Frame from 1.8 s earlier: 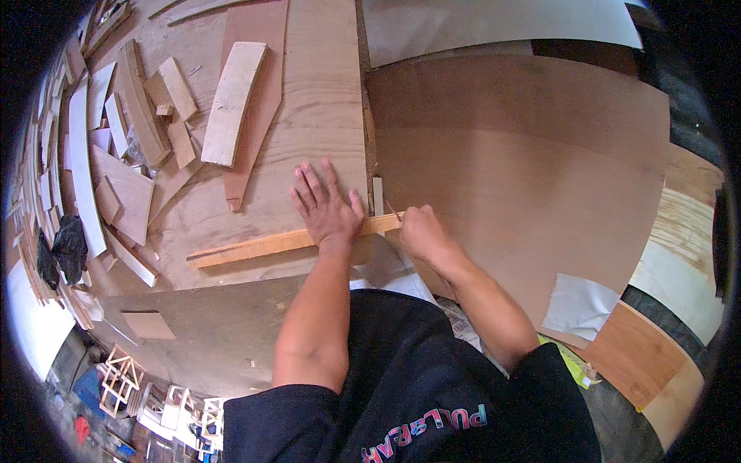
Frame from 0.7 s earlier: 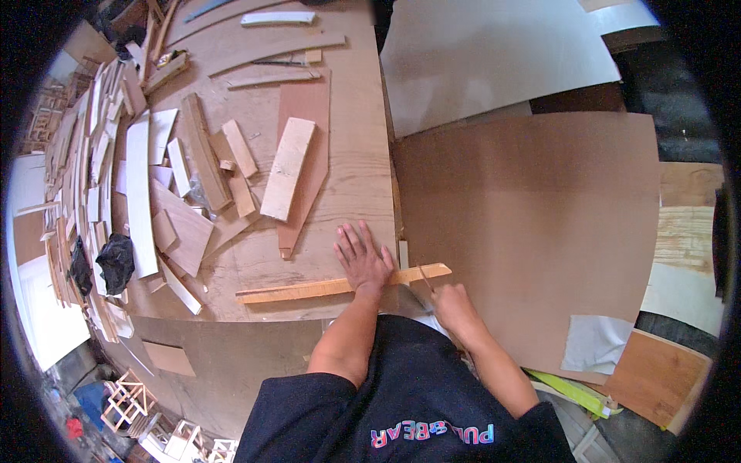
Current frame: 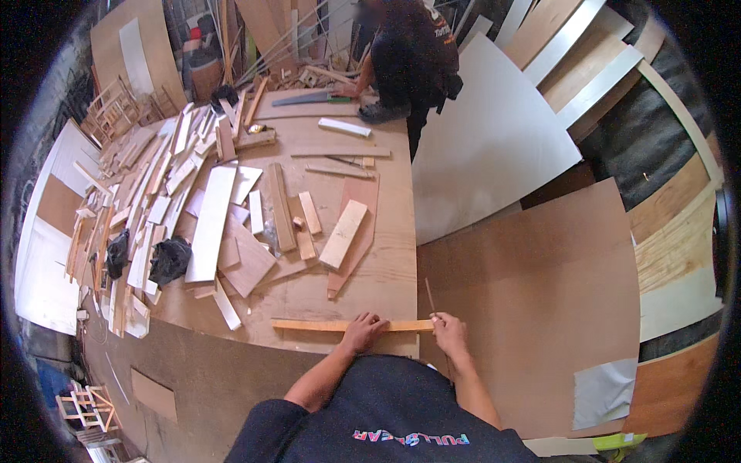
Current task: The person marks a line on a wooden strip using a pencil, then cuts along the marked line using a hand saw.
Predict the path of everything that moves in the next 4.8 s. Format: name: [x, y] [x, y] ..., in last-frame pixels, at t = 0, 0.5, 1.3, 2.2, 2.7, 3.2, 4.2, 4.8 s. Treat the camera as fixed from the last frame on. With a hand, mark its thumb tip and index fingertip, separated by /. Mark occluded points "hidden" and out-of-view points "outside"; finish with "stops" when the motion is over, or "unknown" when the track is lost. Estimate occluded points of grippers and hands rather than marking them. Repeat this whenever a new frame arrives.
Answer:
long orange wooden strip with angled end: [353, 326] [302, 309] [338, 302] [369, 302] [366, 283] [368, 309] [371, 287] [383, 314]
thin red hacksaw blade: [431, 300] [378, 259] [382, 270] stops
hand saw with green handle: [310, 98] [310, 98] [310, 98] [310, 98] [310, 98] [310, 98] [381, 196] [445, 221]
left hand: [381, 334]/[387, 320] [315, 309]/[310, 295] [340, 318]/[329, 311] [375, 301]/[363, 293] [372, 290]/[358, 282] [375, 313]/[359, 307] [378, 291]/[364, 284] [388, 318]/[379, 304]
right hand: [434, 318]/[434, 313] [368, 286]/[376, 266] [374, 308]/[377, 291] [411, 271]/[408, 261] [395, 234]/[391, 228] [393, 276]/[390, 274] [403, 186]/[401, 177] [482, 251]/[483, 259]

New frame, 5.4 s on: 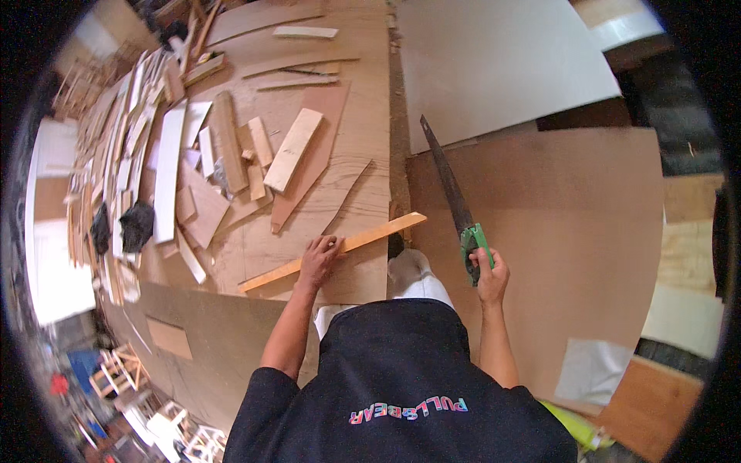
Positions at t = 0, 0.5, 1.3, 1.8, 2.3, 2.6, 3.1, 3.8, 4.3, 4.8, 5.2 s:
long orange wooden strip with angled end: [333, 249] [329, 252] [337, 261] [340, 265] [340, 262] [341, 264] [338, 264] hidden hidden [336, 264] [336, 264]
hand saw with green handle: [455, 203] [367, 341] [419, 287] [418, 255] [421, 243] [420, 265] [414, 259] [403, 289] [407, 277] [409, 285] [409, 285]
left hand: [344, 257]/[343, 238] [342, 263]/[349, 246] [376, 239]/[370, 219] [374, 238]/[366, 210] stops
right hand: [480, 250]/[477, 256] [440, 334]/[438, 328] [423, 311]/[422, 320] [417, 309]/[417, 322] [423, 300]/[424, 315] [425, 318]/[424, 332] [422, 307]/[421, 319] [417, 350]/[415, 360] [421, 336]/[417, 351] [422, 343]/[419, 356] [427, 345]/[425, 357]

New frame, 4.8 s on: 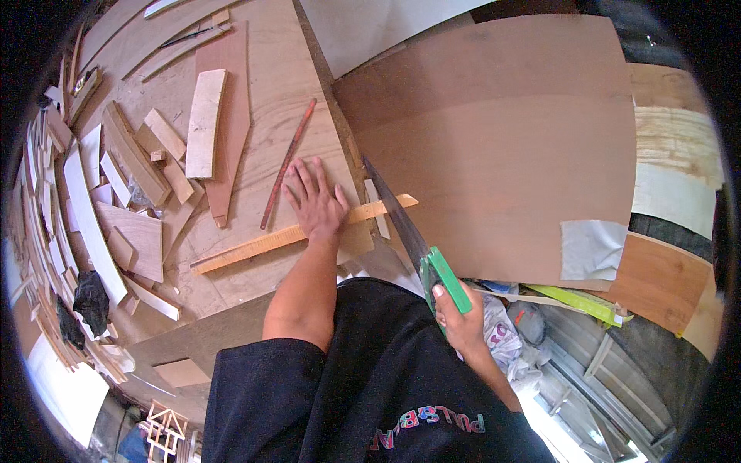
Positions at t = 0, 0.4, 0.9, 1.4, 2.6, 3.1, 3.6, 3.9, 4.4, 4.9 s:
long orange wooden strip with angled end: [302, 231] [302, 231] [302, 231] [302, 231] [302, 233] [302, 231] [315, 240] stops
hand saw with green handle: [410, 238] [412, 238] [418, 246] [411, 245] [402, 230] [405, 230] [399, 217] [381, 190] [392, 206] [403, 222]
right hand: [437, 289]/[437, 302] [443, 288]/[443, 301] [447, 295]/[447, 309] [431, 309]/[437, 310] [424, 281]/[431, 299] [427, 271]/[433, 285] [418, 260]/[428, 274] [389, 210]/[404, 225] [408, 244]/[421, 259] [416, 265]/[419, 275]

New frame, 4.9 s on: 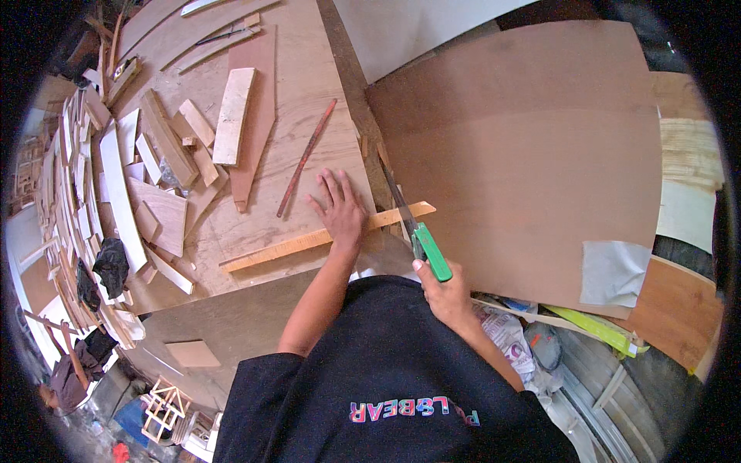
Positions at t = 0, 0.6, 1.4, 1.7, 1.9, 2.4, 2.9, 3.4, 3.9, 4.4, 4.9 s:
hand saw with green handle: [409, 220] [399, 193] [410, 215] [405, 214] [403, 212] [416, 229] [400, 200] [393, 185] [401, 202] [398, 224] [399, 223]
right hand: [417, 263]/[421, 275] [411, 229]/[420, 244] [421, 245]/[425, 255] [415, 242]/[416, 251] [408, 233]/[412, 249] [428, 255]/[434, 274] [411, 223]/[415, 232] [402, 206]/[407, 216] [404, 226]/[410, 240] [405, 250]/[410, 258] [412, 248]/[420, 263]

